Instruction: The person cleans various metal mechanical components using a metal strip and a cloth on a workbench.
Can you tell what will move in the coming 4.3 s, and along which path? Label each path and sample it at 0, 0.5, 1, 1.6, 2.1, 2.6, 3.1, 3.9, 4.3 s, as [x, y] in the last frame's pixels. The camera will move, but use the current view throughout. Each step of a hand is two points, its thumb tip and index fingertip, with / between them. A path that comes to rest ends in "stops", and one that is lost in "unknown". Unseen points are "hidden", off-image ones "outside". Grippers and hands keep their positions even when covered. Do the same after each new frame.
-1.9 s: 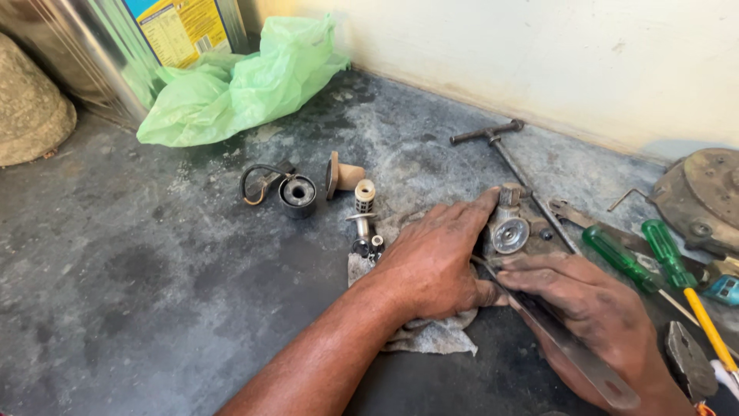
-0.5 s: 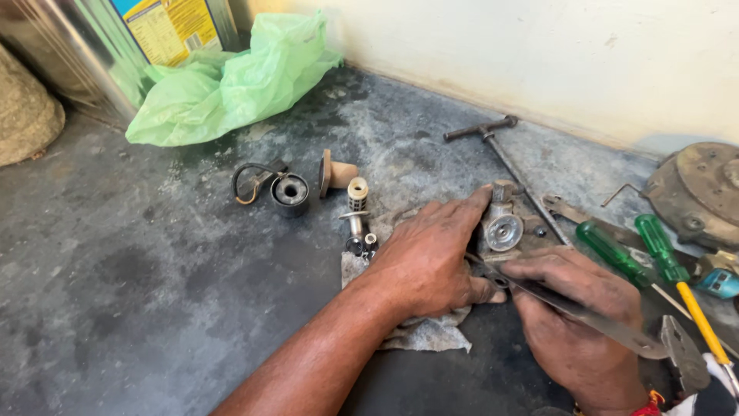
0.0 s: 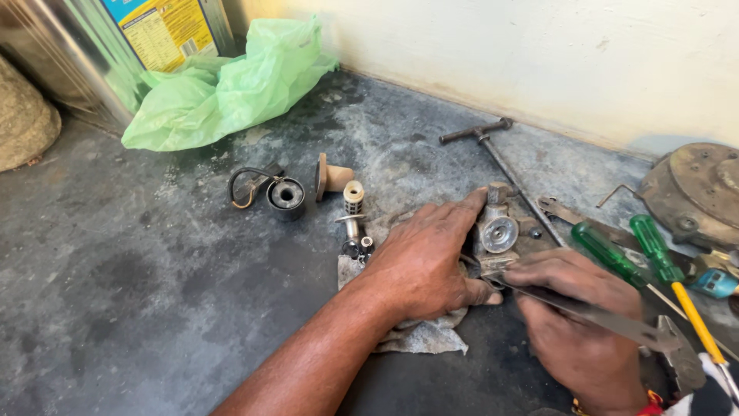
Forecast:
flat metal strip (hacksaw blade): [584, 310] [584, 306] [582, 311] [563, 296] [580, 310] [641, 296] [600, 317] [594, 331] [600, 324]
metal valve body with round cap: [497, 236] [498, 235] [499, 235] [506, 239] [505, 242] [510, 248] [513, 250] [512, 254] [507, 250]
left hand: [494, 308]/[475, 185] [491, 304]/[475, 186] [491, 304]/[478, 183] [495, 312]/[493, 188] [489, 320]/[496, 186] [490, 306]/[500, 197] [496, 261]/[509, 200] stops
right hand: [516, 286]/[513, 269] [521, 281]/[519, 260] [522, 287]/[517, 273] [512, 286]/[509, 270] [515, 293]/[513, 273] [579, 298]/[568, 283] [539, 299]/[534, 277] [534, 308]/[533, 293] [533, 314]/[532, 297]

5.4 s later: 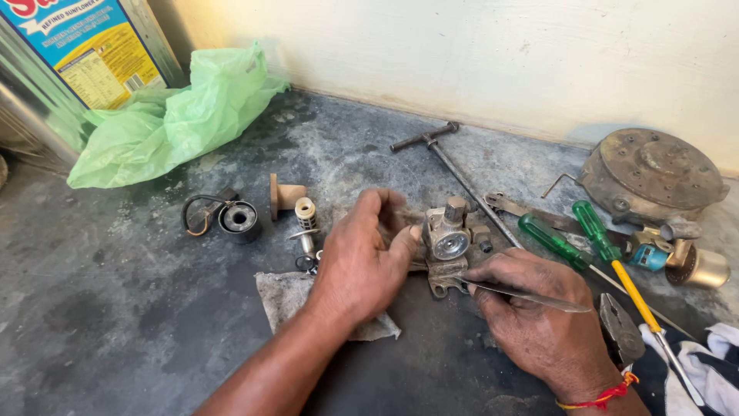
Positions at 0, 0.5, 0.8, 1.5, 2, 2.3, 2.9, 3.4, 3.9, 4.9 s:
flat metal strip (hacksaw blade): [523, 294] [522, 290] [545, 290] [542, 288] [539, 295] [546, 290] [541, 284] [544, 285] [518, 278] [520, 265]
metal valve body with round cap: [447, 244] [443, 242] [444, 246] [444, 245] [443, 245] [442, 244] [446, 239] [465, 238] [453, 235] [442, 235]
dirty grey cloth: [318, 294] [346, 296] stops
left hand: [410, 234]/[397, 204] [440, 246]/[422, 208] [439, 251]/[426, 209] [437, 259]/[424, 205] [434, 258]/[425, 204] [434, 257]/[424, 202] [436, 252]/[427, 196] [474, 236]/[445, 204] [468, 230]/[442, 194] [460, 222]/[442, 202]
right hand: [478, 292]/[474, 273] [476, 290]/[473, 272] [491, 285]/[488, 266] [492, 293]/[483, 276] [484, 284]/[482, 268] [488, 282]/[483, 264] [485, 278]/[480, 261] [501, 282]/[496, 263] [481, 275]/[481, 260] [472, 268]/[471, 256]

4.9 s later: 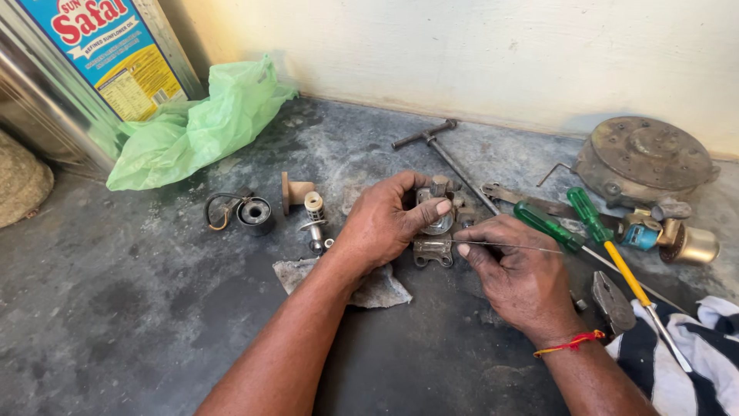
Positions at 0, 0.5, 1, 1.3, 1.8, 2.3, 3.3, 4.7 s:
flat metal strip (hacksaw blade): [508, 245] [503, 261] [485, 290] [512, 259] [508, 234] [501, 244] stops
left hand: [449, 205]/[435, 191] [450, 207]/[433, 195] [449, 206]/[437, 190] [447, 203]/[436, 188] [452, 196]/[432, 175] [446, 199]/[431, 183] stops

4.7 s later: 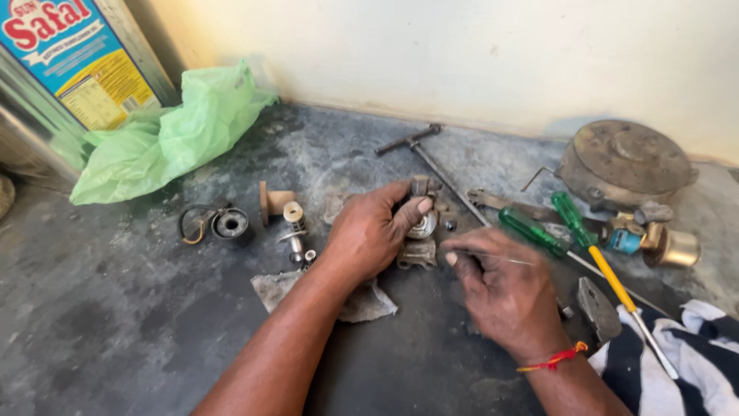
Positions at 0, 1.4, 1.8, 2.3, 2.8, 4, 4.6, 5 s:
flat metal strip (hacksaw blade): [487, 254] [486, 242] [492, 239] [459, 260] [450, 278] [500, 232] [506, 231] [523, 229]
metal valve body with round cap: [418, 222] [421, 223] [424, 222] [425, 222] [421, 223] [427, 234] [427, 235] [430, 240]
left hand: [429, 200]/[419, 189] [434, 203]/[420, 187] [435, 202]/[421, 193] [434, 209]/[419, 201] [432, 202]/[410, 190] [438, 224]/[428, 203] [439, 227]/[429, 207] [444, 234]/[432, 210]
right hand: [453, 253]/[448, 243] [452, 258]/[453, 247] [455, 250]/[457, 240] [438, 259]/[434, 242] [425, 276]/[423, 263] [467, 230]/[474, 227] [473, 228]/[487, 217] [491, 228]/[505, 215]

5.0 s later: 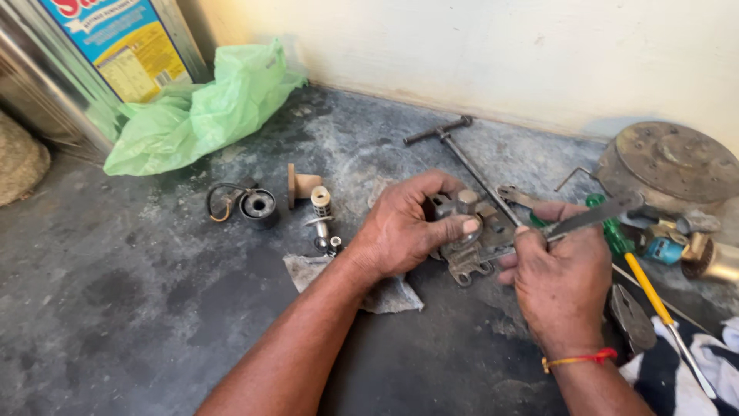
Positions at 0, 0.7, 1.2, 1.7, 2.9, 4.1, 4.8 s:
flat metal strip (hacksaw blade): [560, 228] [557, 225] [552, 224] [550, 227] [539, 231] [570, 231] [558, 224]
metal valve body with round cap: [462, 232] [467, 234] [463, 232] [464, 233] [460, 229] [445, 218] [454, 218]
left hand: [477, 227]/[466, 202] [484, 233]/[474, 205] [478, 230]/[470, 202] [478, 230]/[470, 203] [474, 215]/[455, 194] [444, 199]/[418, 166] [473, 212]/[447, 200]
right hand: [525, 224]/[542, 211] [522, 221]/[538, 208] [517, 221]/[533, 210] [513, 224]/[528, 216] [500, 228]/[514, 220] [530, 222]/[535, 214] [525, 222]/[526, 215]

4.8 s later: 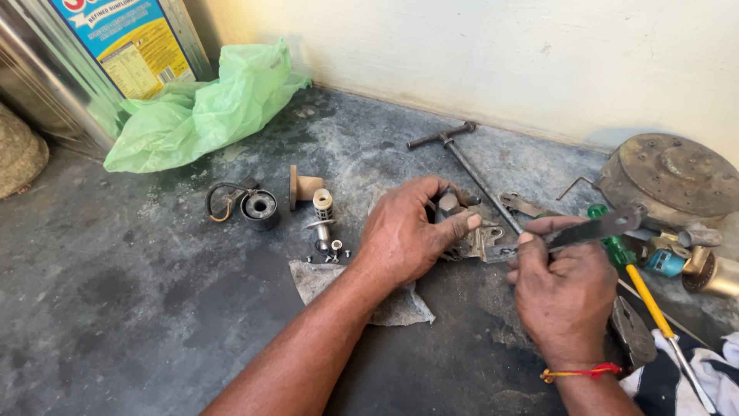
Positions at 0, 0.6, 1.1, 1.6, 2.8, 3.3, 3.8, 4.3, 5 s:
flat metal strip (hacksaw blade): [563, 237] [561, 235] [567, 231] [569, 232] [552, 250] [582, 242] [598, 247] [585, 242] [562, 231]
metal valve body with round cap: [460, 228] [462, 229] [465, 234] [471, 241] [470, 241] [469, 241] [469, 239] [470, 242] [469, 254]
left hand: [480, 223]/[453, 209] [486, 225]/[463, 198] [481, 236]/[473, 202] [490, 245]/[479, 211] [491, 247]/[480, 209] [486, 241]/[473, 216] [481, 237]/[471, 216] [483, 231]/[480, 198] [490, 241]/[496, 198]
right hand: [530, 234]/[532, 227] [526, 234]/[530, 229] [528, 226]/[536, 221] [537, 227]/[539, 225] [525, 251]/[524, 250] [540, 234]/[543, 230] [544, 236]/[542, 227] [548, 232]/[536, 237] [524, 230]/[518, 240]

